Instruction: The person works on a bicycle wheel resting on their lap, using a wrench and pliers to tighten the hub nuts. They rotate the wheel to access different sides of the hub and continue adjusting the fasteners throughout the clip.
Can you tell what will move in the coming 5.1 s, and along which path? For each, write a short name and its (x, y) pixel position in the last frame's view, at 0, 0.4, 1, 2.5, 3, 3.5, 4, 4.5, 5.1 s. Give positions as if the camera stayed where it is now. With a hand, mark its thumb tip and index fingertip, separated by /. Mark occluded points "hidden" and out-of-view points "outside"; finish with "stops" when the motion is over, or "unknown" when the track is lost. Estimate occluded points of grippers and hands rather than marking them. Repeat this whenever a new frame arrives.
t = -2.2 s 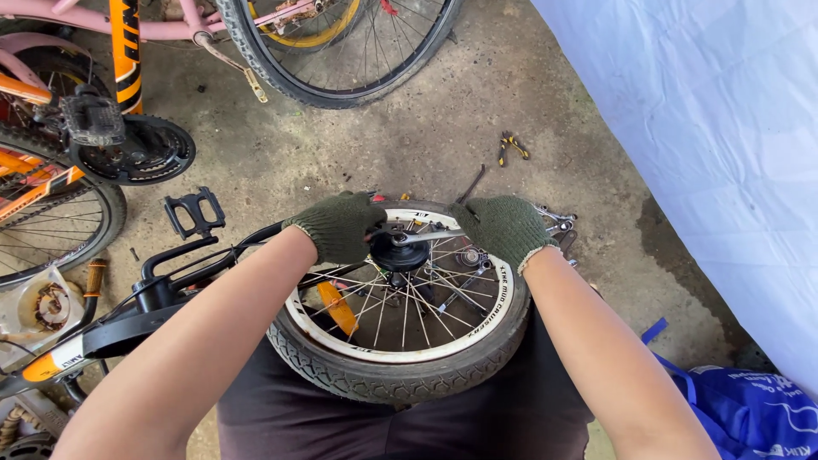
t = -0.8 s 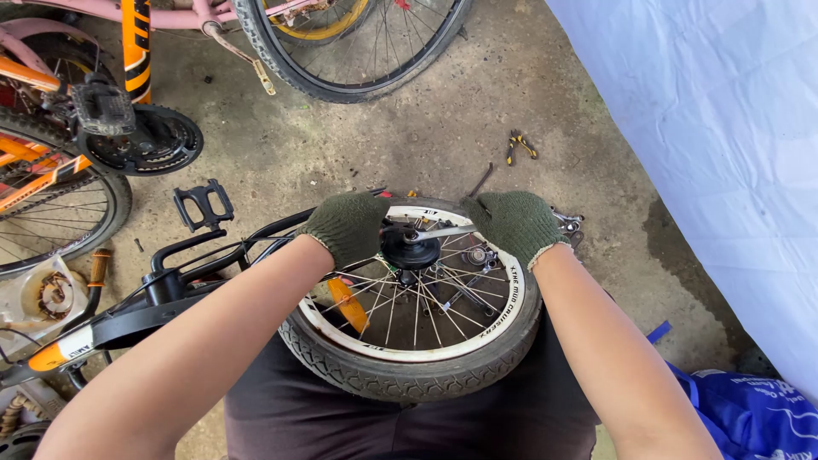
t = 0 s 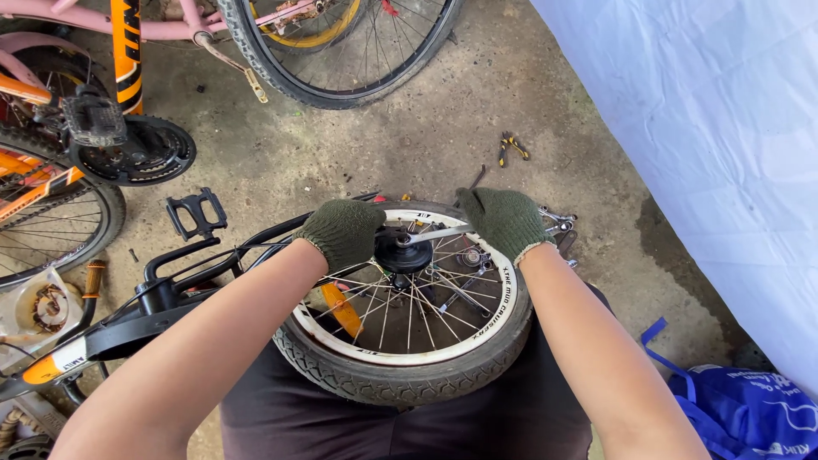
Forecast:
silver combination wrench: (450, 231) (455, 238) (449, 223) (435, 219) (453, 220) (455, 223) (441, 218) (437, 206) (326, 199)
orange-handled pliers: hidden hidden hidden hidden hidden hidden hidden (363, 198) (268, 177)
left hand: (370, 237)/(378, 218) (371, 231)/(372, 227) (373, 231)/(375, 222) (377, 231)/(386, 221) (375, 239)/(375, 220) (378, 242)/(373, 237) (378, 234)/(384, 234) (357, 216)/(363, 205) (287, 199)/(298, 180)
right hand: (460, 196)/(479, 213) (493, 189)/(502, 196) (467, 163)/(480, 171) (445, 194)/(447, 190) (490, 190)/(499, 202) (478, 221)/(487, 206) (455, 205)/(454, 166) (451, 171)/(455, 156) (322, 199)/(305, 179)

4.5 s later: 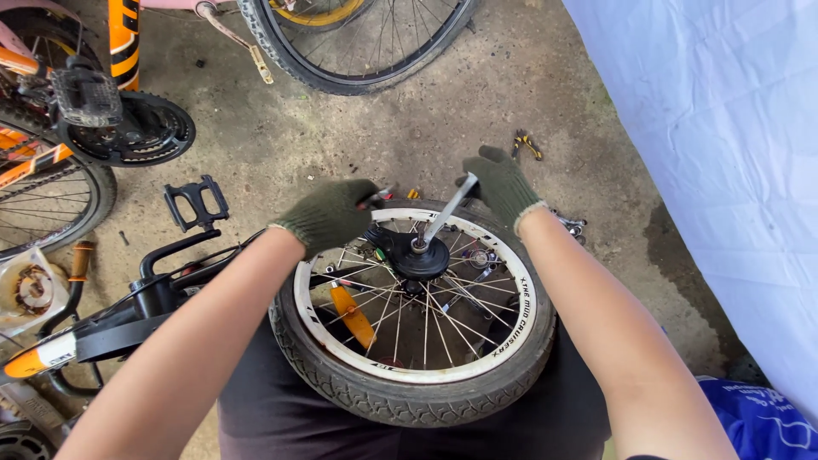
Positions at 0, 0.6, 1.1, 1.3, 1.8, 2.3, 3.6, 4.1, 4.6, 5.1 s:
small white-rimmed bicycle wheel: (414, 302) (420, 308) (418, 310) (419, 313) (425, 308) (421, 299) (409, 317) (417, 311) (399, 318) (414, 326)
silver combination wrench: (450, 207) (343, 203) (476, 281) (483, 270) (478, 279) (474, 226) (438, 290) (466, 211) (366, 191) (446, 301)
orange-handled pliers: (376, 198) (277, 173) (367, 221) (403, 241) (413, 255) (413, 258) (240, 273) (358, 268) (309, 267) (298, 276)
left hand: (369, 218)/(375, 205) (298, 199)/(308, 177) (376, 252)/(390, 223) (397, 260)/(413, 233) (412, 266)/(411, 268) (412, 275)/(428, 251) (301, 265)/(297, 240) (368, 284)/(369, 249) (320, 243)/(318, 223) (337, 256)/(332, 245)
right hand: (467, 172)/(472, 156) (338, 202)/(321, 180) (501, 302)/(491, 283) (516, 281)/(508, 261) (503, 299)/(490, 279) (498, 228)/(494, 204) (431, 302)/(409, 267) (468, 194)/(477, 195) (370, 197)/(377, 191) (439, 304)/(429, 297)

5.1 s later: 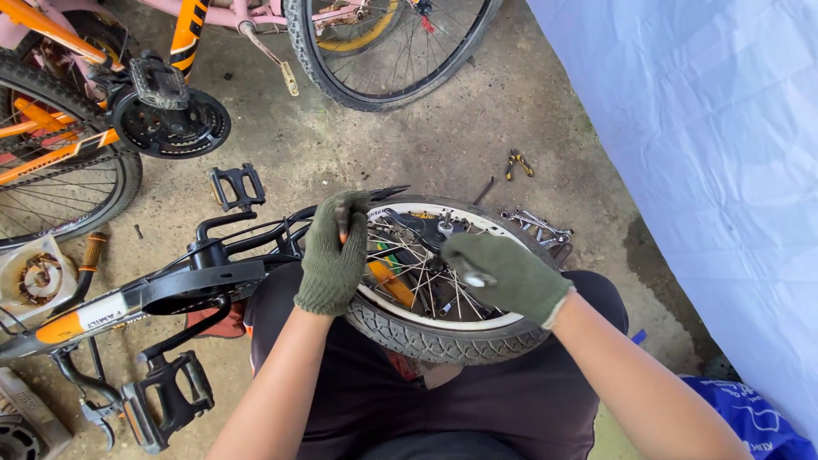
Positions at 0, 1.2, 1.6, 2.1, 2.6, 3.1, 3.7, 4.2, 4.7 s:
silver combination wrench: (463, 259) (386, 185) (480, 250) (471, 205) (415, 174) (433, 226) (511, 199) (553, 176) (493, 211)
orange-handled pliers: (344, 224) (365, 215) (351, 220) (359, 215) (362, 213) (331, 213) (389, 208) (442, 200) (443, 204)
left hand: (378, 209)/(374, 199) (378, 220)/(374, 202) (370, 211)/(364, 195) (374, 211)/(372, 202) (375, 214)/(371, 200) (344, 199)/(349, 186) (394, 222)/(400, 208) (443, 224)/(453, 191) (443, 228)/(461, 192)
right hand: (456, 263)/(448, 256) (393, 184)/(390, 178) (459, 241)/(445, 239) (490, 197)/(489, 199) (414, 187)/(412, 187) (419, 230)/(426, 229) (523, 180)/(511, 156) (533, 176)/(533, 192) (487, 218)/(493, 221)

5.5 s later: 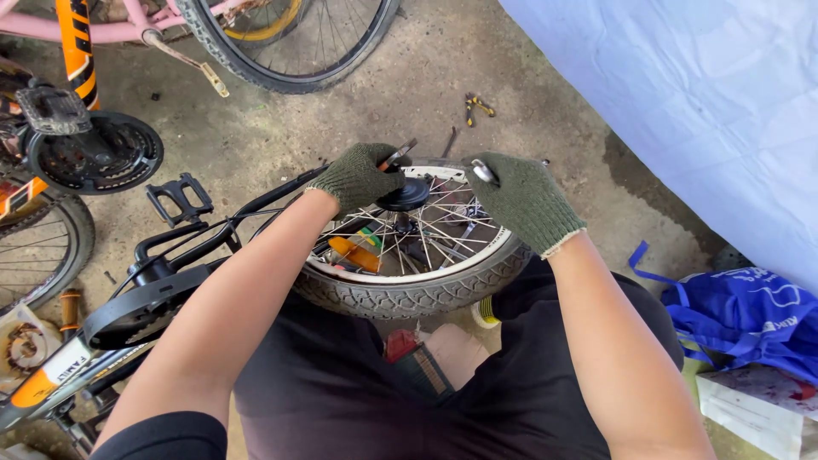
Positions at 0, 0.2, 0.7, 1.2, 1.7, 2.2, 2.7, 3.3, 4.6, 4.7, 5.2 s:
silver combination wrench: (484, 172) (488, 167) (424, 161) (405, 165) (403, 169) (406, 167) (407, 170) (416, 153) (499, 160) (499, 160) (488, 147)
orange-handled pliers: (394, 157) (392, 160) (381, 170) (382, 161) (384, 163) (387, 166) (389, 170) (384, 157) (359, 149) (361, 142) (371, 127)
left hand: (404, 181)/(406, 162) (401, 184)/(403, 170) (380, 185)/(391, 166) (389, 181)/(392, 170) (388, 183)/(396, 172) (390, 181)/(394, 176) (391, 182)/(398, 174) (390, 174)/(396, 164) (368, 160)/(367, 156) (373, 159)/(374, 153) (388, 146)/(394, 139)
right hand: (470, 176)/(469, 165) (473, 167)/(470, 159) (418, 192)/(422, 181) (394, 194)/(399, 184) (403, 192)/(403, 182) (402, 194)/(400, 180) (397, 192)/(401, 180) (408, 165)/(410, 169) (487, 105)/(481, 124) (495, 109)/(485, 128) (469, 124)/(456, 118)

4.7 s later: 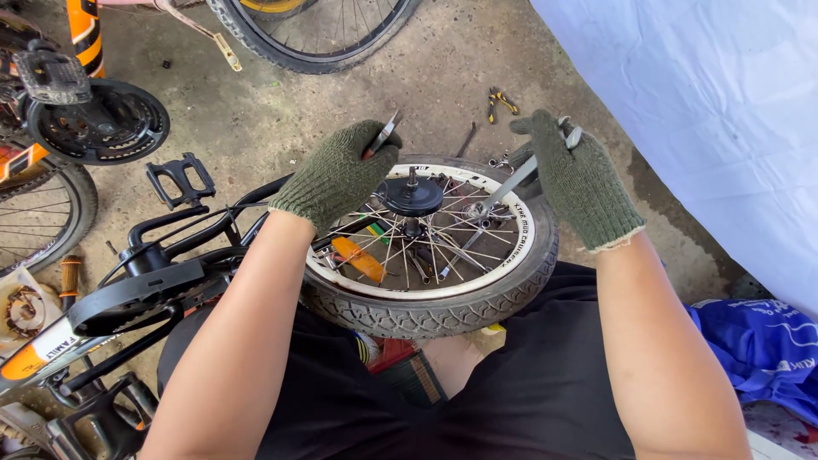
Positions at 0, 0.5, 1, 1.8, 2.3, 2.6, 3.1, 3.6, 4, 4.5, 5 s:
silver combination wrench: (527, 169) (517, 155) (484, 154) (465, 171) (475, 155) (475, 161) (470, 163) (485, 158) (475, 171) (498, 152) (480, 151)
orange-handled pliers: (381, 138) (393, 123) (396, 119) (408, 124) (408, 100) (420, 101) (418, 106) (426, 119) (433, 104) (426, 89) (436, 101)
left hand: (393, 157)/(393, 150) (409, 144)/(416, 137) (411, 127)/(418, 103) (423, 135)/(431, 121) (409, 114)/(410, 90) (404, 101)/(406, 82) (403, 102)/(409, 76) (402, 102)/(404, 77) (402, 110)/(403, 61) (410, 107)/(420, 87) (431, 132)/(433, 87)
right hand: (529, 114)/(514, 132) (500, 129)/(485, 120) (449, 141)/(453, 135) (439, 171)/(440, 150) (443, 147)/(439, 141) (437, 150)/(444, 146) (443, 160)/(446, 162) (447, 161)/(453, 144) (444, 169)/(451, 150) (454, 144)/(449, 138) (438, 145)/(440, 133)

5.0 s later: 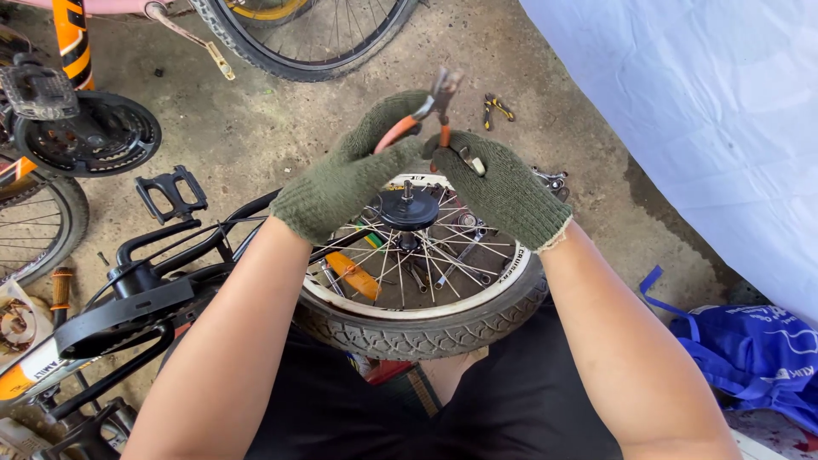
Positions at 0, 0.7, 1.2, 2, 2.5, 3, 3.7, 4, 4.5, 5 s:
silver combination wrench: (476, 164) (480, 163) (495, 166) (476, 183) (471, 185) (461, 187) (456, 187) (456, 184) (467, 174) (492, 172)
orange-handled pliers: (429, 114) (378, 143) (380, 180) (383, 180) (384, 183) (385, 183) stops
left hand: (423, 149)/(426, 100) (383, 181)/(384, 130) (372, 205)/(370, 164) (388, 199)/(374, 178) (384, 191)/(382, 176) (380, 191)/(366, 189) (406, 200)/(382, 192) (400, 202)/(371, 197) (402, 193)/(368, 194) (401, 195)/(367, 197)
right hand: (432, 159)/(434, 145) (450, 150)/(451, 137) (473, 158)/(469, 145) (460, 172)/(450, 160) (455, 176)/(446, 162) (446, 182)/(438, 162) (440, 180)/(433, 161) (442, 179)/(434, 162) (450, 167)/(445, 155) (478, 143)/(477, 140)

